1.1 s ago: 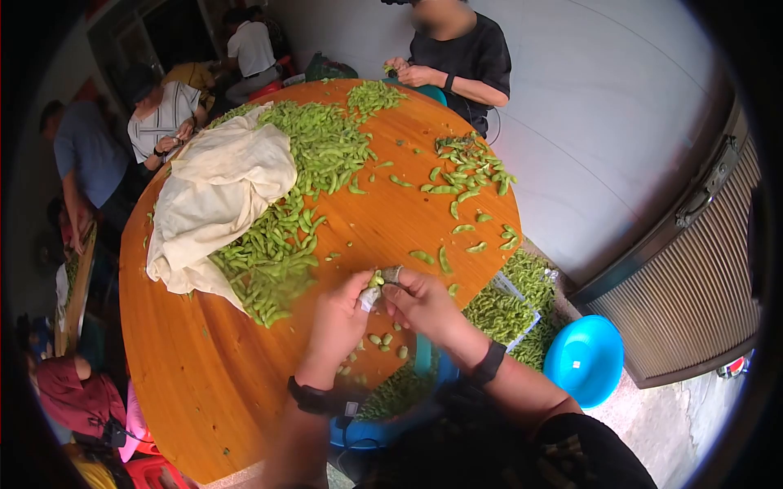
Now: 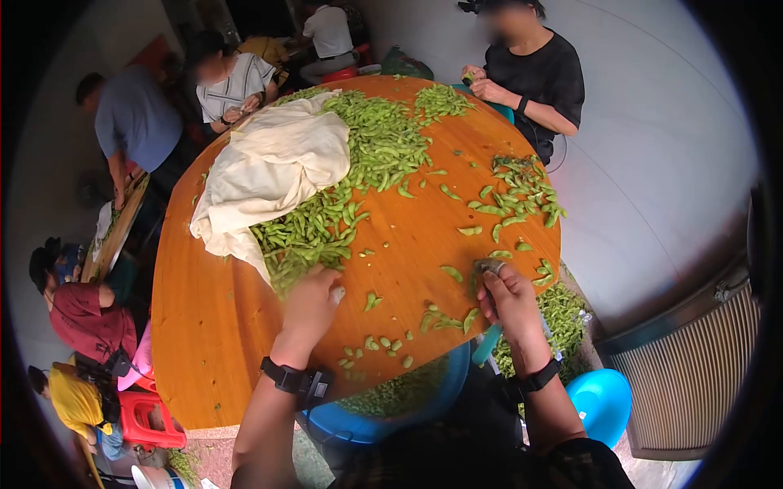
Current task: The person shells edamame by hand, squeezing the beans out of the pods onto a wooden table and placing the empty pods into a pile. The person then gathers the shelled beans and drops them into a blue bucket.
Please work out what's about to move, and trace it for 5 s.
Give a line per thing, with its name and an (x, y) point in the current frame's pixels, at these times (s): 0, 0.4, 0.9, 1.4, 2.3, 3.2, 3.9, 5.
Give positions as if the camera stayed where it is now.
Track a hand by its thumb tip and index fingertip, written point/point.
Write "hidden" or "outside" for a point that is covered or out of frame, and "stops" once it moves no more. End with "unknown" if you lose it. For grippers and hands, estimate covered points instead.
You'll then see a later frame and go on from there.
green edamame pod: hidden (325, 263) (336, 280) (388, 312) (401, 333) (415, 344) (399, 327) (410, 348)
left hand: (338, 290)/(337, 279) (330, 277)/(321, 266) (332, 290)/(335, 272) (385, 317)/(386, 296) (386, 346)/(398, 314) (390, 352)/(398, 333) (391, 341)/(399, 322) (404, 360)/(396, 346)
right hand: (489, 272)/(478, 275) (456, 294)/(452, 304) (419, 308)/(406, 301) (400, 324)/(393, 322) (411, 343)/(403, 347) (434, 351)/(420, 346) (423, 333)/(413, 337) (418, 363)/(410, 369)

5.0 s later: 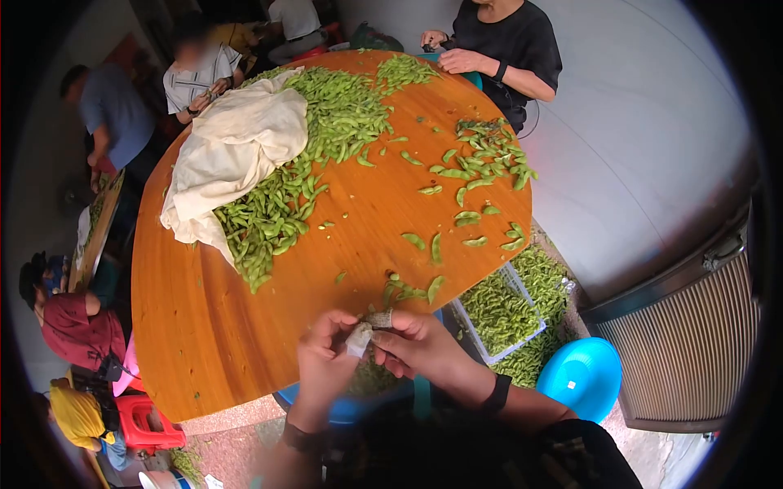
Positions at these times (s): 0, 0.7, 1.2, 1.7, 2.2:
green edamame pod: (368, 320) (430, 283) hidden hidden hidden
shelled edamame beans: (359, 325) (359, 325) (359, 325) (359, 325) (331, 326)
left hand: (364, 333)/(355, 318) (314, 337)/(322, 323) (341, 283)/(339, 273) (411, 235)/(412, 223) (388, 342)/(389, 332)
right hand: (376, 335)/(369, 342) (439, 294)/(438, 286) (411, 305)/(418, 295) (432, 292)/(441, 287) (448, 289)/(458, 286)

